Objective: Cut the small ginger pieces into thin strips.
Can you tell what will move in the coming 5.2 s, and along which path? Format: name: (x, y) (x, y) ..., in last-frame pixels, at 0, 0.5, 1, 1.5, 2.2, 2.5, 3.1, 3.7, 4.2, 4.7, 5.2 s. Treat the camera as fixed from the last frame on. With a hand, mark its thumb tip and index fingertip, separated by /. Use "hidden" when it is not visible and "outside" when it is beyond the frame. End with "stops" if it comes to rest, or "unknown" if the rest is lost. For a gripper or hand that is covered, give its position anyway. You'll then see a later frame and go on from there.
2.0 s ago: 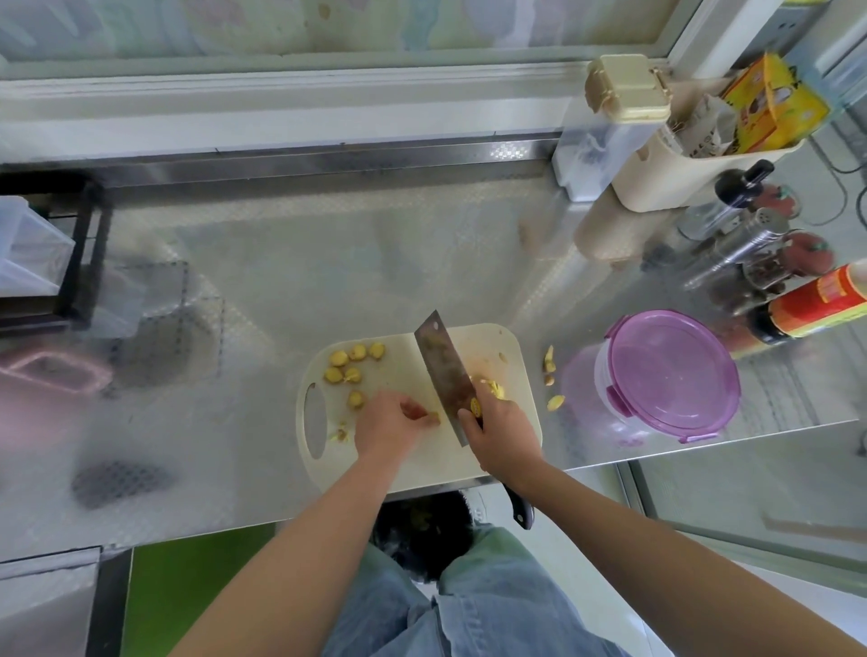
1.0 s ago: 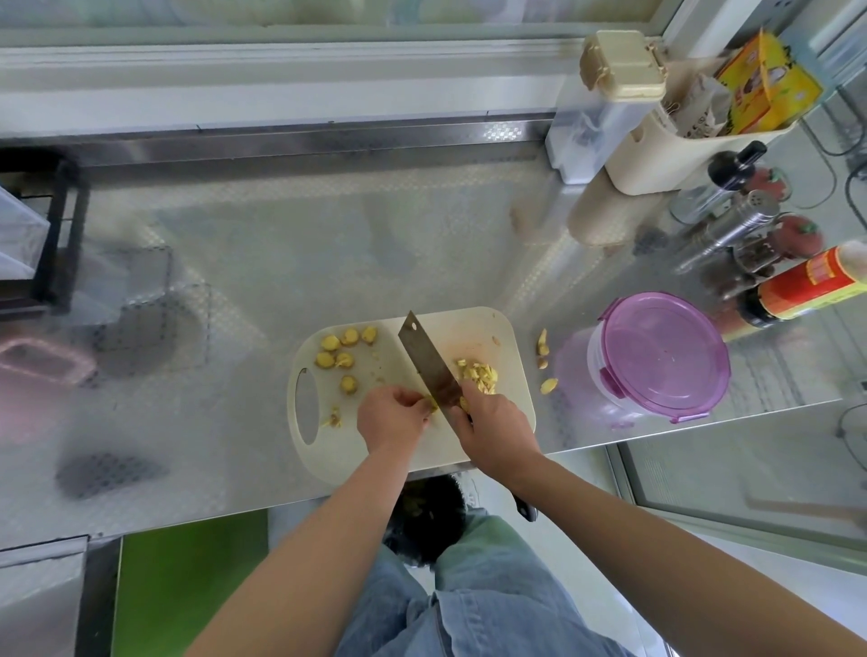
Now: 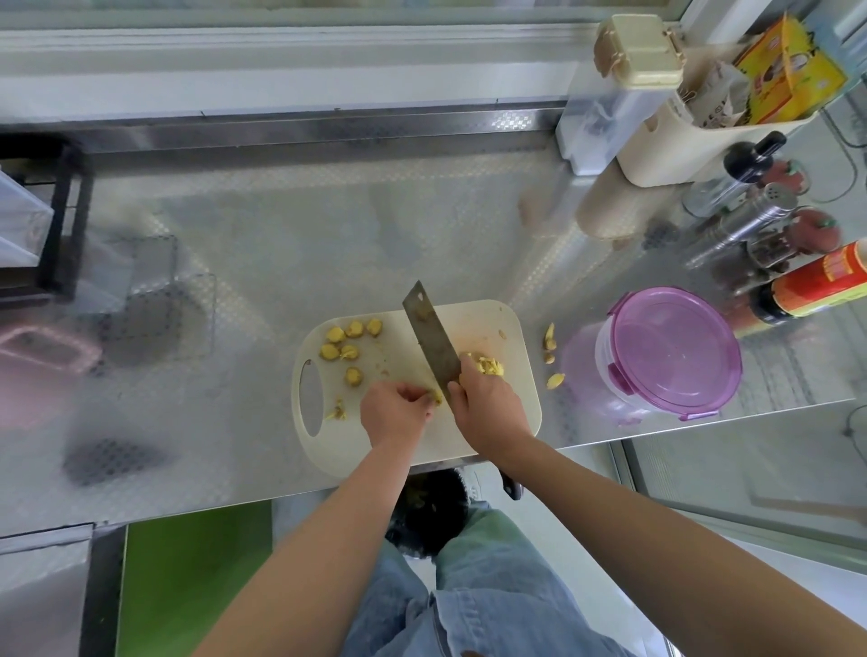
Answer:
steel cleaver with black handle: (438, 345) (439, 365) (422, 351) (431, 359) (429, 360) (430, 365) (435, 350) (425, 357) (425, 360) (432, 345) (429, 360)
right hand: (455, 378)/(460, 373) (458, 399)/(464, 394) (442, 386)/(447, 382) (453, 389)/(458, 386) (448, 397)/(456, 396) (451, 402)/(455, 387) (452, 385)/(458, 375) (446, 394)/(451, 392) (447, 398)/(449, 395) (445, 377)/(452, 372) (447, 394)/(454, 389)

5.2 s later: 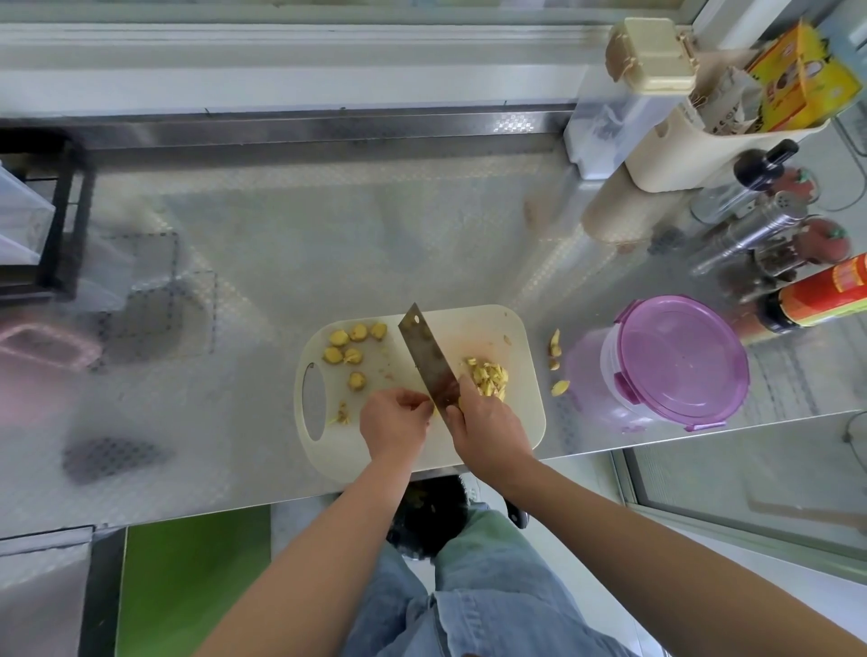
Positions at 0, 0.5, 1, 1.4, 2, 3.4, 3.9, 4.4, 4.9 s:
steel cleaver with black handle: (433, 366) (427, 360) (435, 365) (436, 368) (427, 357) (444, 342) (449, 342) (452, 373) (447, 371)
small stack of yellow ginger slices: (378, 329) (378, 329) (378, 329) (378, 329) (378, 329) (378, 328) (395, 329) (432, 409) (440, 405)
left hand: (430, 405)/(434, 402) (432, 403)/(435, 402) (429, 402)/(434, 406) (428, 401)/(432, 402) (430, 401)/(431, 403) (371, 328)/(367, 316) (395, 332)/(392, 330) (434, 399)/(429, 403) (441, 395)/(437, 405)
right hand: (452, 400)/(459, 395) (444, 397)/(451, 392) (450, 400)/(457, 388) (450, 404)/(458, 392) (445, 394)/(452, 392) (457, 369)/(464, 373) (458, 368)/(465, 371) (468, 399)/(478, 397) (469, 401)/(478, 398)

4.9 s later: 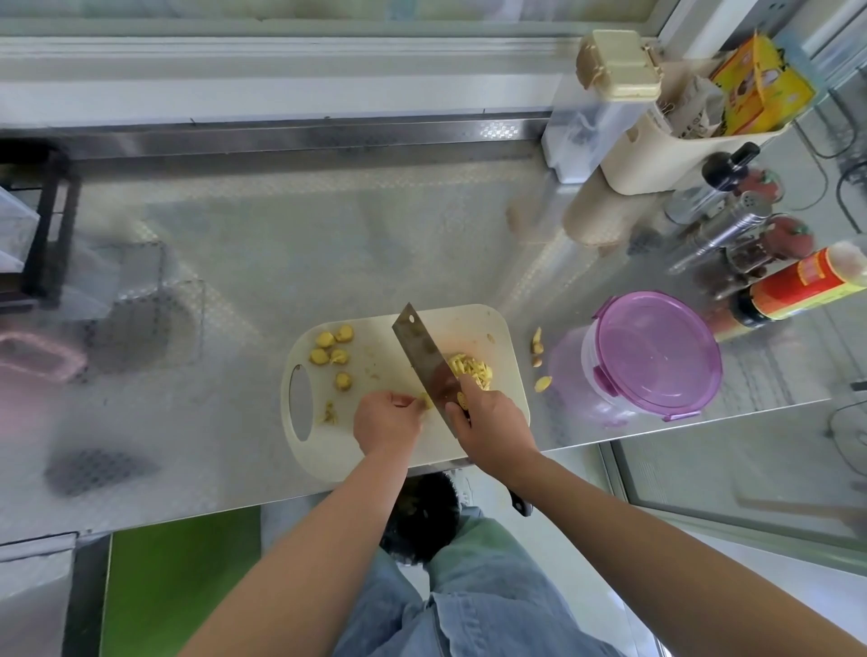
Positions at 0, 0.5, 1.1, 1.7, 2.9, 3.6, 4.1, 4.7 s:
steel cleaver with black handle: (431, 368) (427, 366) (426, 351) (421, 368) stops
left hand: (427, 393)/(422, 403) (428, 395)/(422, 406) (425, 403)/(422, 412) (424, 400)/(422, 407) (422, 406)/(420, 412) stops
right hand: (452, 397)/(462, 395) (449, 395)/(457, 396) (446, 383)/(452, 381) (445, 399)/(449, 396) (443, 397)/(452, 399) (442, 397)/(447, 385) (439, 402)/(442, 401) (437, 398)/(444, 391)

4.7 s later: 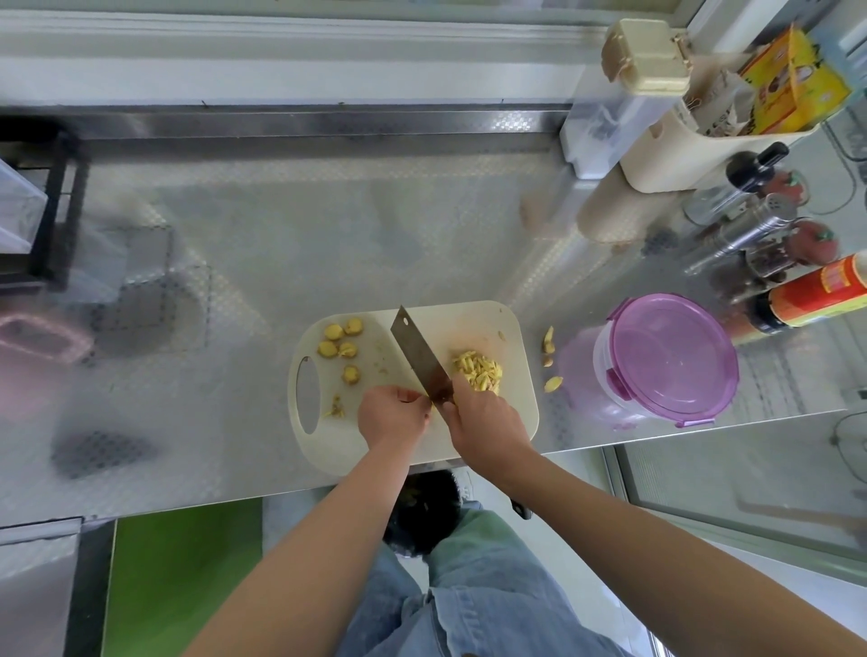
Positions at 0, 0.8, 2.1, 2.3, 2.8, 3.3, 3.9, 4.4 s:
steel cleaver with black handle: (427, 364) (427, 352) (447, 350) (423, 373) (442, 348) (439, 336) (447, 353) (433, 364)
small stack of yellow ginger slices: (354, 326) (354, 326) (354, 326) (354, 326) (354, 326) (359, 325) (429, 389) (430, 395)
left hand: (426, 405)/(431, 410) (427, 406)/(433, 411) (425, 393)/(426, 404) (394, 386)/(398, 393) (343, 342)/(340, 337) (354, 321)/(348, 322) (420, 388)/(420, 384) (427, 390)/(422, 401)
right hand: (447, 396)/(453, 388) (446, 384)/(452, 381) (456, 380)/(465, 374) (437, 398)/(446, 389) (451, 373)/(456, 368) (450, 359)/(454, 360) (464, 380)/(470, 368) (455, 397)/(459, 394)

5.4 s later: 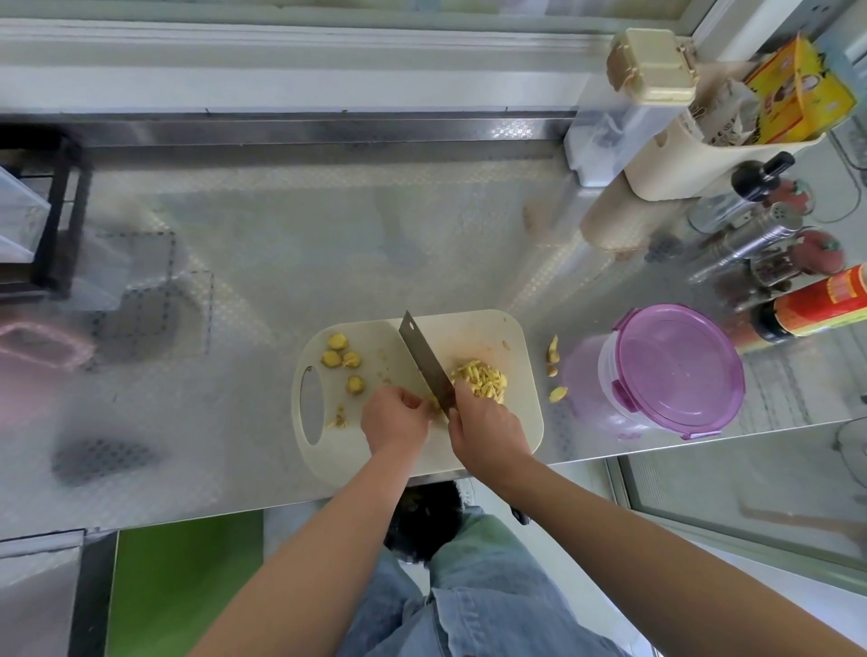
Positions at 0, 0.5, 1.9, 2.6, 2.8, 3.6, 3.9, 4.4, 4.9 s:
steel cleaver with black handle: (432, 371) (436, 368) (430, 368) (433, 361) (434, 369) (426, 353) (425, 365) (422, 367) (428, 362)
right hand: (455, 403)/(457, 400) (456, 399)/(459, 385) (451, 399)/(453, 391) (453, 395)/(456, 387) (454, 400)/(454, 383) (444, 387)/(449, 386) (446, 399)/(447, 387) stops

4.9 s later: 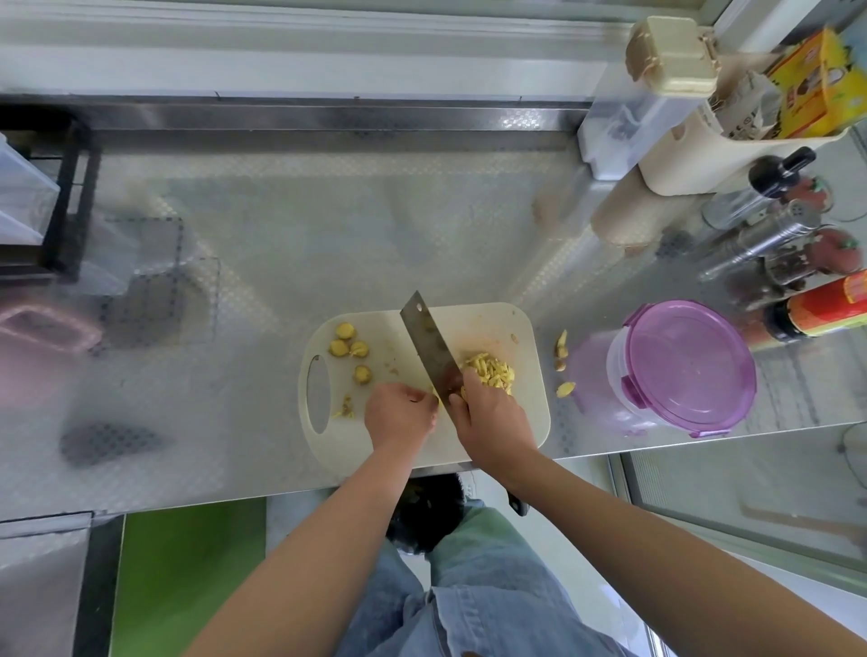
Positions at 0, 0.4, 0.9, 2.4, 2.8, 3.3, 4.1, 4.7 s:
steel cleaver with black handle: (436, 354) (435, 363) (447, 345) (449, 339) (453, 374) (442, 373) (438, 352) (434, 371)
small stack of yellow ginger slices: (339, 348) (339, 348) (339, 348) (381, 339) (433, 403) stops
left hand: (431, 403)/(437, 416) (429, 402)/(440, 414) (436, 396)/(435, 419) (402, 339)/(397, 337) (435, 394)/(424, 408) stops
right hand: (455, 389)/(460, 385) (455, 397)/(461, 396) (458, 374)/(464, 373) (462, 365)/(470, 374) (469, 402)/(478, 396) (462, 404)/(470, 404) (455, 388)/(461, 388) (454, 403)/(461, 403)

